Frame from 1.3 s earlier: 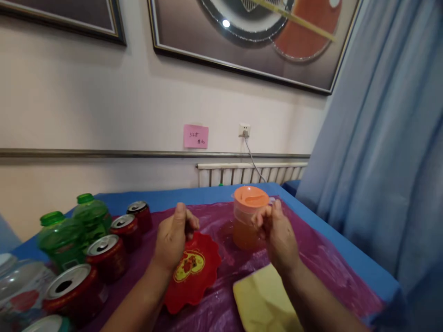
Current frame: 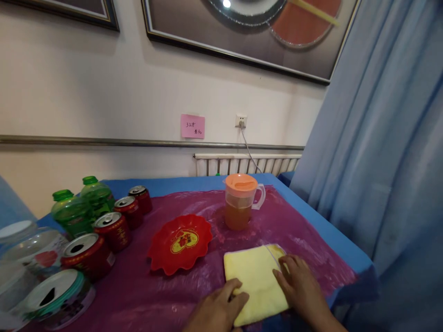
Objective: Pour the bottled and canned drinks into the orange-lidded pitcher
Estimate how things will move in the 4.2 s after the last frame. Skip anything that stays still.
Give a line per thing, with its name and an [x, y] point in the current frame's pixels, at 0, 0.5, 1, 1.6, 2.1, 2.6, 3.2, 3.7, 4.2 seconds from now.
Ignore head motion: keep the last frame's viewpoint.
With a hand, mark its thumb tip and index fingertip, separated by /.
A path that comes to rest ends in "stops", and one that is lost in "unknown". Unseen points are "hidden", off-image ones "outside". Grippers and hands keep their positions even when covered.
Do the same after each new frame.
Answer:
yellow folded cloth: [258, 281] [275, 264] [263, 288] [244, 252] stops
green drink can: [62, 299] [62, 299] [62, 299] [62, 299] [54, 311] [148, 261] [214, 226] [201, 224] [180, 220]
left hand: outside/[248, 303] [247, 296]/[264, 289] [213, 321]/[229, 283] [53, 323]/outside [73, 311]/[31, 313] unknown
right hand: [278, 269]/[278, 263] [299, 262]/[298, 255] [247, 252]/[246, 251] [221, 243]/[227, 255] [223, 235]/[229, 248] [219, 244]/[221, 248] [212, 251]/[218, 219] [215, 262]/[210, 225] [212, 249]/[207, 249]

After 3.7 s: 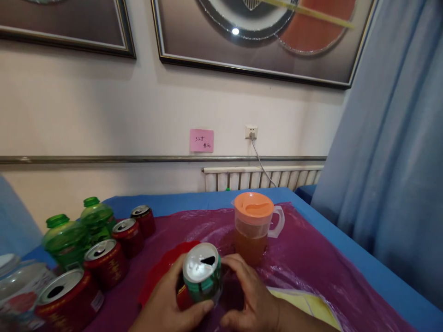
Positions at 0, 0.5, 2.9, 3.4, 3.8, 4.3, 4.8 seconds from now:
green drink can: [203, 275] [177, 262] hidden [161, 269] [165, 272] [166, 275] [165, 280]
orange-lidded pitcher: [252, 228] [252, 228] [249, 226] [249, 219] [231, 216] [228, 241] [226, 247]
left hand: [208, 299]/[203, 251] [192, 270]/[180, 248] unknown
right hand: outside/[217, 265] [220, 301]/[214, 297] [278, 211]/[274, 218] [276, 193]/[281, 209] [256, 181]/[261, 196] [243, 203]/[252, 213] [237, 210]/[248, 218]

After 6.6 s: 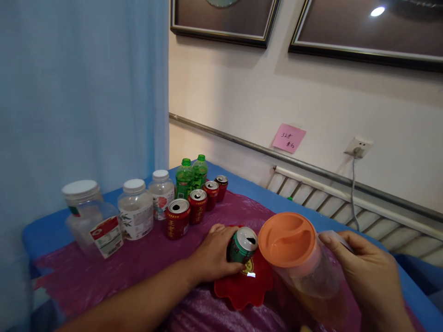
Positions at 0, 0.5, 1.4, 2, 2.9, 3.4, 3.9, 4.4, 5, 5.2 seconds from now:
left hand: [241, 271]/[247, 237] [241, 275]/[249, 239] [242, 278]/[249, 244] stops

